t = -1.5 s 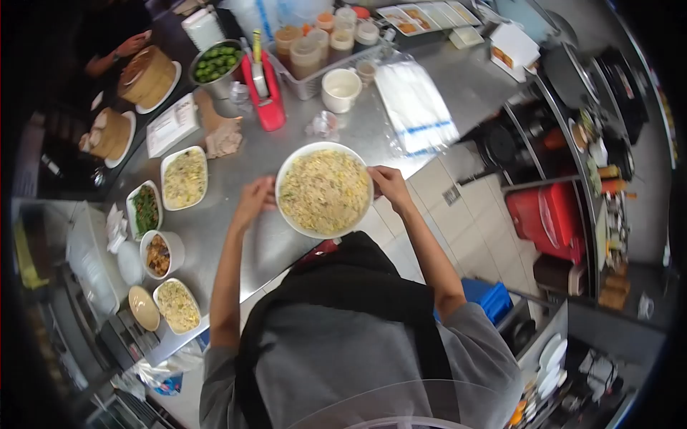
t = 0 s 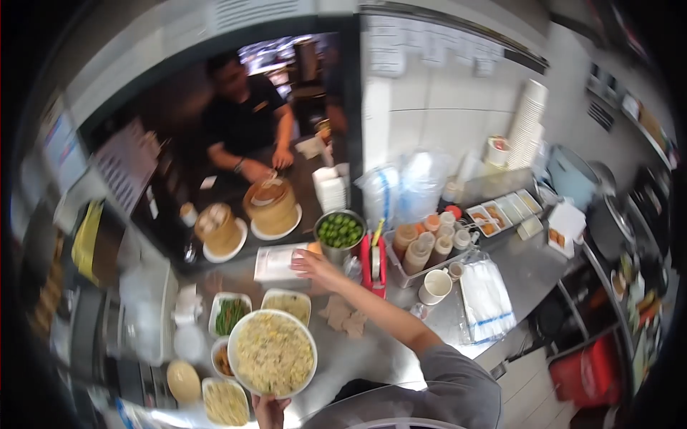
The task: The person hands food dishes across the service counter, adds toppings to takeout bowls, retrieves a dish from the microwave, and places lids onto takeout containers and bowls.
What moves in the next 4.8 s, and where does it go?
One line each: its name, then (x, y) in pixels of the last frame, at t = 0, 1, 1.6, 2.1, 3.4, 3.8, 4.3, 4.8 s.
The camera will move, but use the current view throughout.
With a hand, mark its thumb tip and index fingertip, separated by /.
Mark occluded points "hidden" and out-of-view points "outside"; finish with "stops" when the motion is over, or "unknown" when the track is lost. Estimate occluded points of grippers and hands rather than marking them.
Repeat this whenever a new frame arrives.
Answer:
round white plate of fried rice: (273, 353) (243, 279) (258, 240) (277, 221) (281, 213) stops
square dish of green beans: (230, 315) (230, 315) (230, 315) (230, 315) (211, 291) (240, 323) (289, 368) (319, 375)
brown wiping cloth: (343, 315) (343, 315) (343, 315) (343, 315) (338, 315) (301, 372) (368, 380) (351, 344)
stacked bamboo steamers on a plate: (272, 207) (276, 204) (263, 158) stops
left hand: (271, 397)/(261, 377) (231, 317)/(230, 306) (250, 264)/(252, 256) (277, 235)/(267, 234) (190, 290)/(190, 292) (211, 316)/(217, 318) (258, 362)/(260, 366) (297, 368)/(294, 368)
right hand: (304, 252)/(296, 251) (303, 209)/(296, 214) (316, 177)/(307, 181) (361, 210)/(342, 198) (350, 325)/(348, 319) (310, 383)/(303, 383) (378, 386)/(376, 383) (325, 342)/(323, 338)

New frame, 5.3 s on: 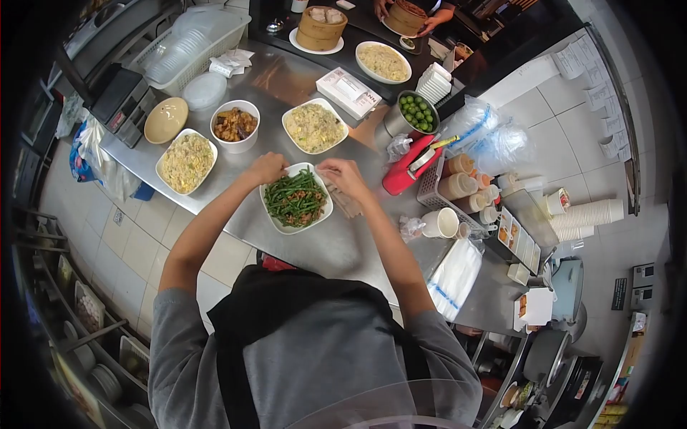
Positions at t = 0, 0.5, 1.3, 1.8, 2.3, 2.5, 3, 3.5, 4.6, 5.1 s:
square dish of green beans: (295, 198) (295, 200) (296, 208) (300, 208) (304, 206) (305, 206) (311, 210) (314, 209) (345, 220) (317, 198)
brown wiping cloth: (345, 197) (350, 203) (343, 216) (356, 209) (362, 236) (349, 238) (339, 247) (351, 236) hidden (357, 226)
left hand: (286, 174)/(288, 171) (282, 177)/(282, 173) (267, 201)/(265, 206) (273, 214)/(277, 220) (273, 226)/(278, 234) (272, 205)/(279, 213) (289, 232)/(289, 229) (300, 234)/(297, 234) (303, 216)/(316, 208) (280, 194)/(291, 187)
right hand: (325, 173)/(324, 170) (335, 193)/(332, 191) (340, 204)/(336, 198) (334, 228)/(334, 225) (367, 234)/(360, 226) (348, 236)/(345, 226) (347, 240)/(345, 226) (327, 249)/(323, 238) (362, 208)/(340, 195) (367, 203)/(368, 198)

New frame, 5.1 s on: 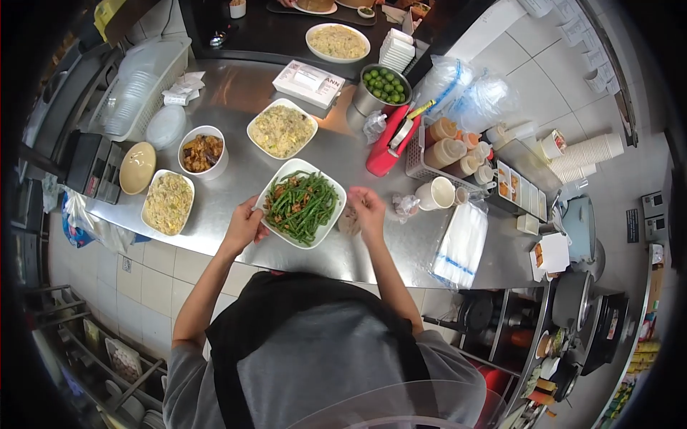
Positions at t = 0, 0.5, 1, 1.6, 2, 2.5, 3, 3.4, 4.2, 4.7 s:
square dish of green beans: (301, 204) (293, 207) (293, 206) (239, 54) (295, 34) (384, 20) stops
brown wiping cloth: (349, 220) (341, 215) (341, 214) (339, 198) (333, 210) (323, 229) (335, 193) (348, 181) (333, 188) (333, 188)
left hand: (261, 212)/(271, 201) (259, 217)/(264, 205) (259, 218)/(265, 207) (211, 62)/(215, 64) unknown
right hand: (352, 196)/(352, 191) (321, 184)/(322, 181) (332, 195)/(334, 186) (334, 210)/(348, 198) unknown

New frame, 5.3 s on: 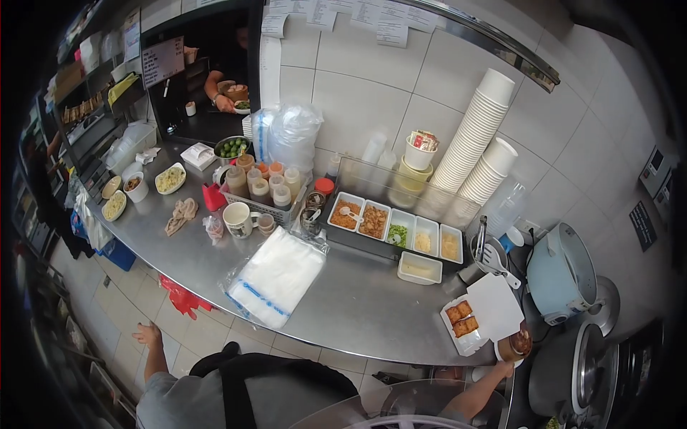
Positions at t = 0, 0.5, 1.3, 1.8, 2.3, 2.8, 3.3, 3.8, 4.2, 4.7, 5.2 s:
bamboo steamer of chicken feet on a plate: (515, 344) (500, 392) (348, 334) (208, 223) (149, 232) (136, 244) (112, 263) (70, 269) (54, 256) (49, 259) (52, 234)
left hand: (149, 324)/(136, 323) (270, 275)/(262, 251) (318, 297)/(336, 309) (173, 210)/(190, 208) (126, 240)/(134, 233) (117, 255)/(123, 248) (97, 281)/(101, 268) (61, 285)/(65, 275) (50, 275)/(52, 268) (48, 281)/(50, 276) (46, 250)/(49, 245)
right hand: (512, 360)/(511, 362) (495, 416)/(494, 415) (373, 362)/(379, 352) (271, 162)/(275, 150) (353, 19)/(354, 1) (364, 13)/outside (341, 5)/outside (109, 67)/(109, 64) (81, 122)/(80, 123) (91, 111)/(89, 112) (90, 123)/(89, 125)

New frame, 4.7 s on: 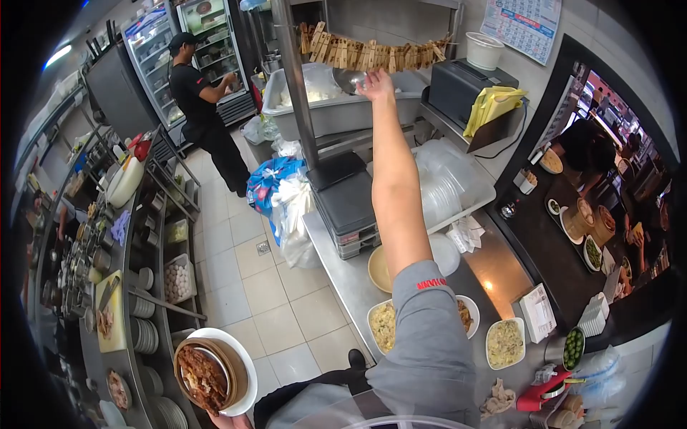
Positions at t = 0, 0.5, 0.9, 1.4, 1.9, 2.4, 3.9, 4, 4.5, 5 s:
bamboo steamer of chicken feet on a plate: (213, 373) (228, 341) (297, 368) outside outside (489, 427) (539, 265) (537, 261) (528, 243) (536, 243)
square dish of fried rice: (505, 343) (505, 343) (505, 343) (505, 343) (505, 343) (505, 343) (505, 343) (505, 342) (523, 338) (568, 285)
wooden clothespin: hidden (382, 98) (365, 344) outside outside (517, 407) (565, 274) (562, 269) (550, 248) (555, 238)
left hand: (204, 402)/(205, 386) (206, 360)/(213, 345) (259, 362)/(274, 352) (341, 417)/(359, 418) (417, 423)/(430, 425) (462, 420)/(469, 409) (514, 254)/(524, 253) unknown
right hand: (381, 70)/(372, 69) (389, 107)/(385, 109) (383, 341)/(383, 340) outside outside unknown

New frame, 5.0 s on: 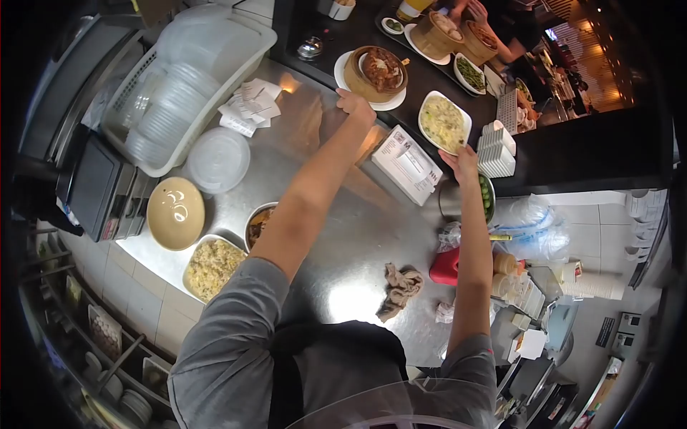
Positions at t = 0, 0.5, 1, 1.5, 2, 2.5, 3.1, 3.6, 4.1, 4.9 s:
brown wiping cloth: (399, 290) (399, 290) (392, 294) (409, 299) (407, 256) (264, 382) (378, 309) (371, 292) (375, 307) hidden
square dish of fried rice: (444, 122) (435, 111) stops
square dish of fried rice: (215, 268) (215, 268) (224, 282) (317, 322) (326, 315) (398, 264) (409, 246) stops
left hand: (341, 88)/(348, 95) (232, 158)/(249, 157) (194, 302)/(198, 292) (287, 334)/(285, 321) (299, 323)/(298, 310) (371, 272)/(371, 266) (351, 249)/(356, 221) unknown
right hand: (457, 147)/(453, 142) (452, 147)/(461, 143) (402, 282)/(404, 276) (344, 298)/(335, 294) (396, 269)/(399, 257) (284, 363)/(284, 357) (384, 328)/(383, 316) (373, 303)/(379, 290) (376, 321)/(387, 311) unknown

